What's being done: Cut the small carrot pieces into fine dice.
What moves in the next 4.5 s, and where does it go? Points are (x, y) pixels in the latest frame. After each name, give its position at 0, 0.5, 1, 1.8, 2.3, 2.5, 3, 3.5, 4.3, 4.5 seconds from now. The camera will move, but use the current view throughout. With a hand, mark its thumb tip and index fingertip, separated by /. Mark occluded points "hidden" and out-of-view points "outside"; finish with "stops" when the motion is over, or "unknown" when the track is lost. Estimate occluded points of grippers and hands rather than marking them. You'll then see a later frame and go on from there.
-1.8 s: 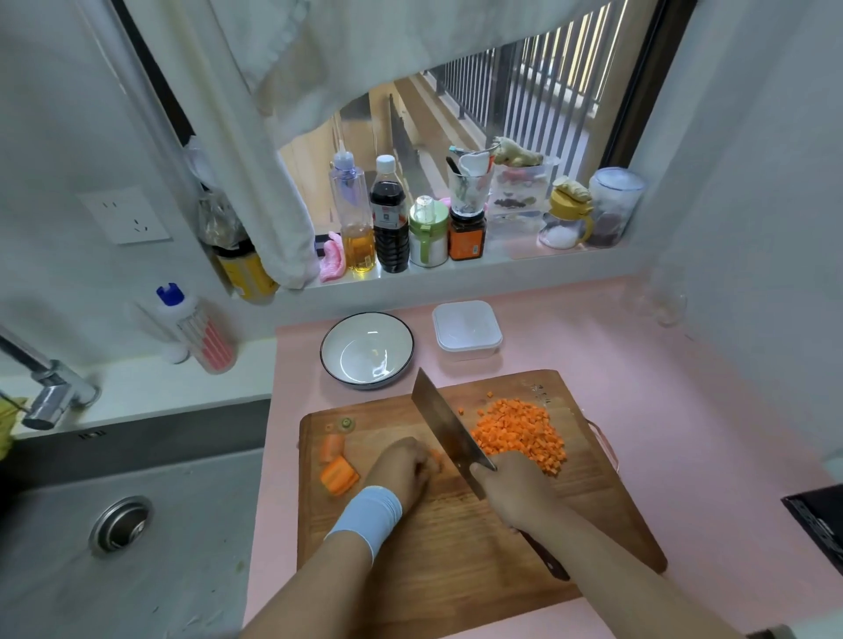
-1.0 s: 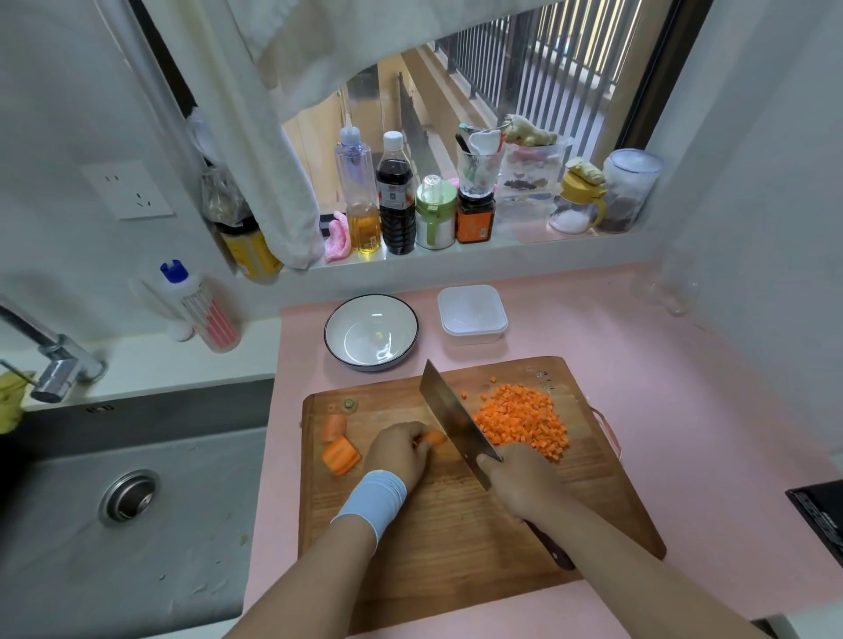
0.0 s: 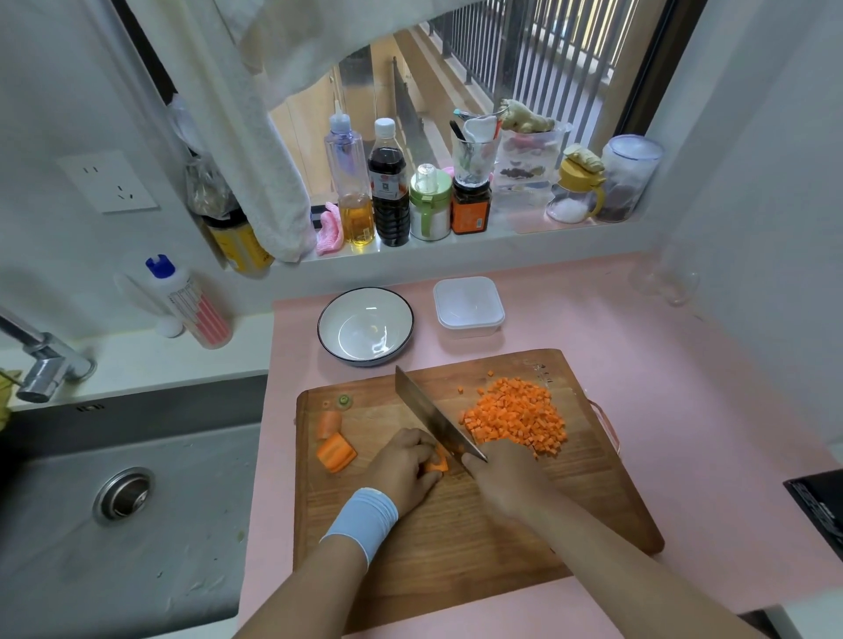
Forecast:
cleaver with dark handle: (441, 422) (440, 433) (434, 447) (440, 438) (437, 452) (438, 451) (437, 443) (438, 452) stops
right hand: (467, 452)/(477, 482) (469, 461)/(469, 481) (471, 482)/(469, 487) (478, 487)/(475, 501) (487, 500)/(481, 501) (487, 501)/(482, 507) (479, 496)/(476, 506) stops

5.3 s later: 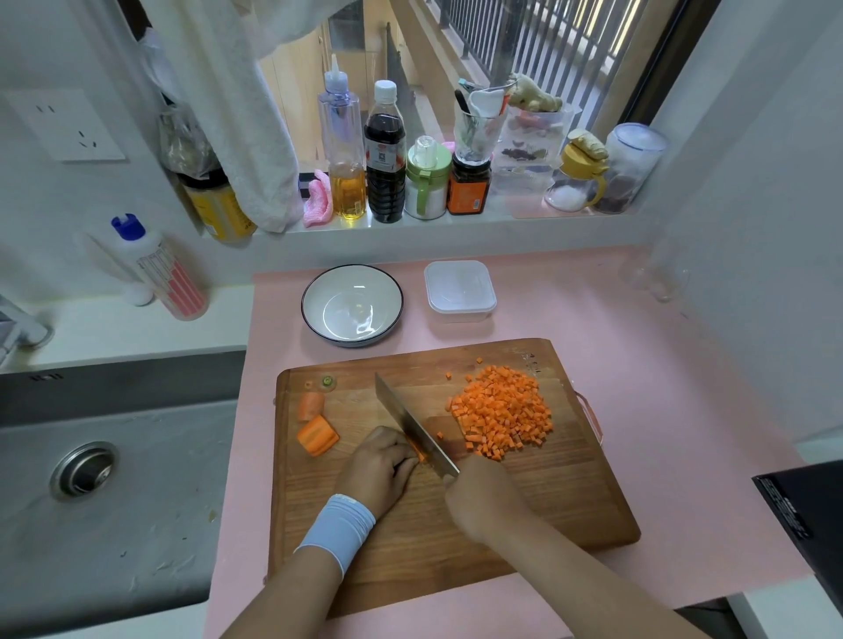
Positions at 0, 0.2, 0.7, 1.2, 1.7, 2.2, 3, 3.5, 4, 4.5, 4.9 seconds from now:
cleaver with dark handle: (418, 432) (417, 434) (419, 441) (421, 434) (455, 404) (445, 411) (436, 434) (428, 442) (431, 437) (417, 453) (419, 461)
left hand: (416, 454)/(416, 460) (414, 459)/(414, 460) (416, 455)/(416, 460) (414, 459)/(415, 459) (402, 448)/(431, 429) (431, 456)/(430, 444) (418, 468)/(420, 447) (411, 480)/(414, 466) (411, 480)/(413, 475) (415, 472)/(411, 483) (411, 482)/(410, 481)
right hand: (452, 478)/(452, 491) (451, 480)/(448, 500) (454, 488)/(456, 501) (449, 476)/(453, 495) (478, 445)/(480, 471) (471, 449)/(478, 472) (462, 476)/(462, 495) (452, 481)/(457, 502) (455, 478)/(456, 501) (454, 490)/(456, 498) (462, 505)/(460, 509)

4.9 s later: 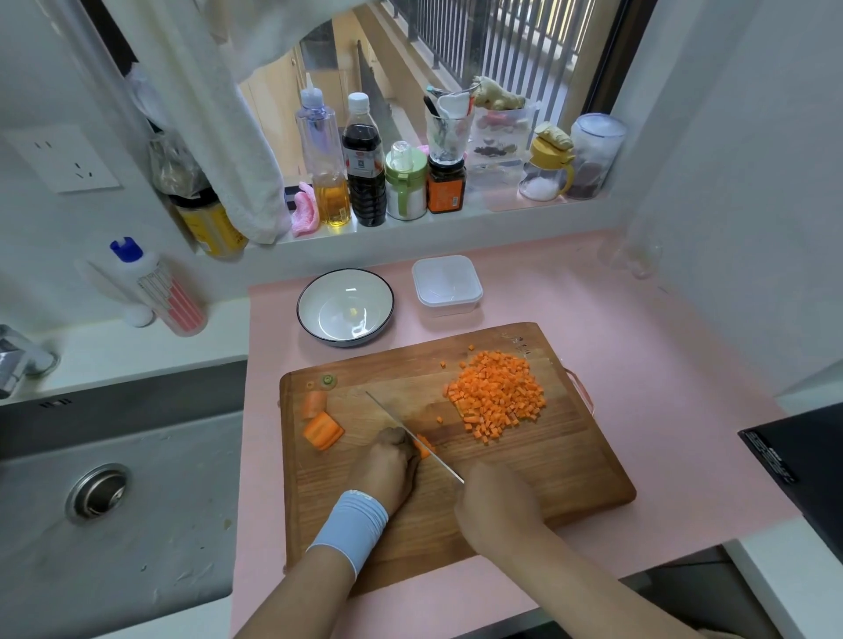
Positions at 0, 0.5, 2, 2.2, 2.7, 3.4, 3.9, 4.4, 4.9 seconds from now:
cleaver with dark handle: (420, 441) (419, 428) (410, 430) (412, 432) (418, 432) (402, 428) (406, 432) (399, 430) (462, 382)
carrot piece: (421, 445) (421, 446) (419, 452) (419, 452) (420, 450) (412, 456) (412, 457) (412, 459) (466, 423)
left hand: (416, 465)/(414, 465) (414, 463)/(415, 464) (411, 466)/(416, 465) (411, 464)/(415, 465) (413, 461)/(415, 464) (399, 459)/(402, 455) (407, 460)/(407, 468) (407, 466)/(406, 469) (447, 426)/(455, 424)
right hand: (464, 477)/(463, 482) (465, 476)/(463, 483) (454, 473)/(454, 484) (448, 470)/(454, 482) (451, 468)/(456, 482) (438, 468)/(442, 480) (438, 467)/(445, 486) (435, 469)/(442, 482) (490, 416)/(499, 440)

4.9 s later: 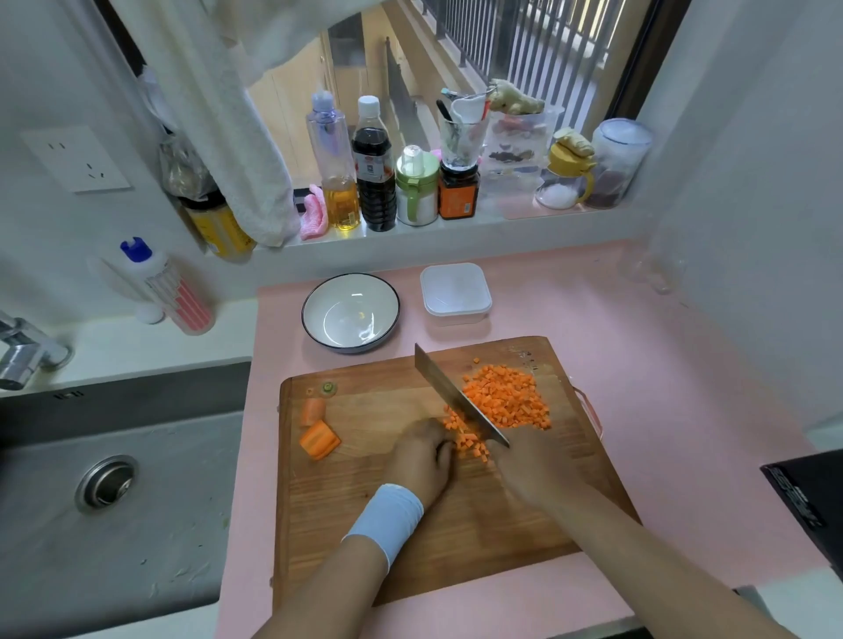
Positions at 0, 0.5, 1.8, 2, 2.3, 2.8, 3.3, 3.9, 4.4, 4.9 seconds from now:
cleaver with dark handle: (461, 401) (459, 409) (474, 394) (468, 413) (472, 435) (452, 419) (416, 444) (410, 432) (413, 445) (408, 434)
left hand: (445, 444)/(453, 442) (442, 444)/(462, 432) (456, 430)/(456, 424) (407, 402)/(406, 413) (450, 411)/(448, 415) (362, 404)/(372, 403) (402, 440)/(396, 449) (402, 442)/(402, 445) (399, 440)/(396, 449) (395, 442)/(399, 445)
right hand: (488, 438)/(496, 464) (499, 430)/(496, 446) (514, 416)/(506, 426) (525, 433)/(509, 430) (553, 489)/(511, 452) (498, 440)/(487, 453) (448, 476)/(443, 473) (448, 474)/(440, 489) (450, 481)/(443, 492) (441, 469)/(435, 482)

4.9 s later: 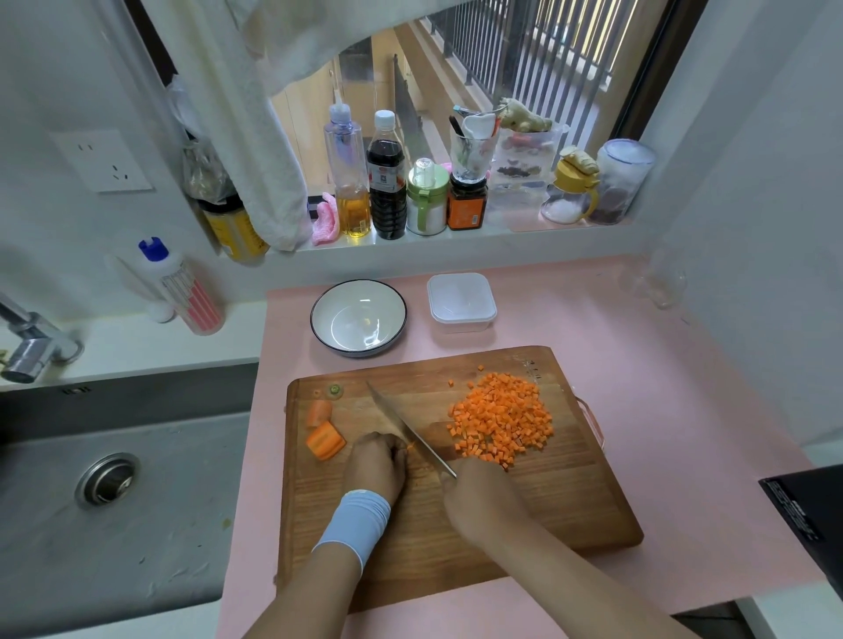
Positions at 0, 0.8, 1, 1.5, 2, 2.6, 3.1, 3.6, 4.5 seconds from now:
cleaver with dark handle: (415, 436) (414, 436) (410, 436) (408, 436) (404, 435) (414, 436) (501, 411) (512, 436) (487, 416)
left hand: (401, 444)/(404, 448) (400, 444)/(398, 451) (400, 445)/(400, 456) (397, 445)/(396, 453) (395, 444)/(397, 451) (400, 442)/(400, 449) (401, 390)/(407, 390) (461, 402)/(492, 390) (373, 442)/(389, 427)
right hand: (446, 471)/(441, 484) (443, 468)/(437, 480) (441, 472)/(436, 483) (440, 474)/(436, 493) (433, 467)/(430, 482) (441, 465)/(443, 485) (551, 431)/(533, 422) (567, 449)/(550, 448) (509, 441)/(507, 465)

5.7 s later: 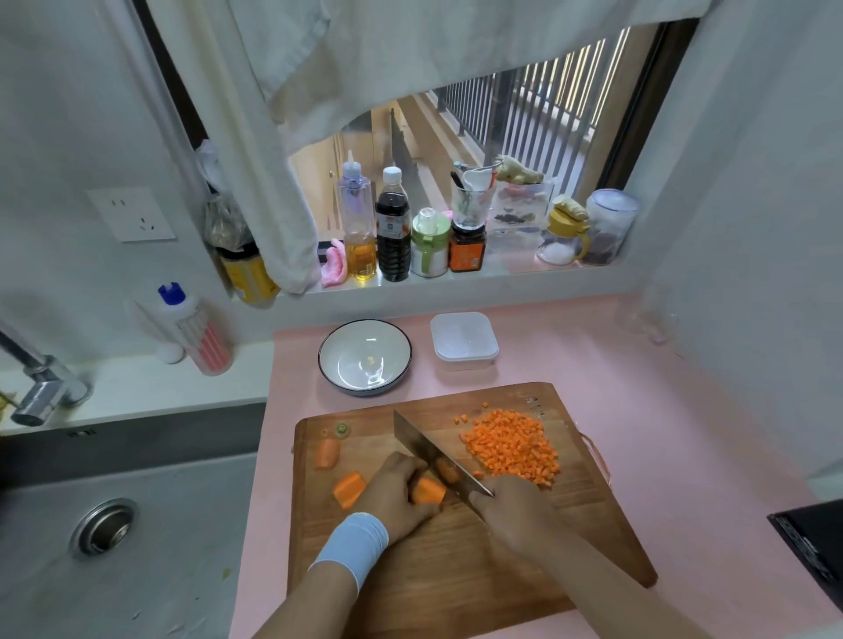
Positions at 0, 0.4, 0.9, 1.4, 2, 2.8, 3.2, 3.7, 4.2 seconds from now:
cleaver with dark handle: (443, 461) (442, 462) (439, 479) (443, 481) (438, 473) (436, 471) (433, 479) (440, 484) (435, 476)
left hand: (433, 499)/(427, 469) (437, 501)/(439, 485) (435, 504)/(438, 506) (434, 506)/(437, 504) (435, 494)/(437, 503) (436, 493)/(438, 499) (435, 494)/(439, 495) (436, 494)/(437, 499) (435, 498)/(436, 504)
right hand: (474, 491)/(483, 519) (475, 490)/(478, 515) (475, 501)/(464, 494) (488, 507)/(483, 518) (483, 502)/(469, 506) (482, 508)/(479, 519) (480, 510)/(467, 514) (485, 519)/(491, 538) (483, 516)/(483, 530)

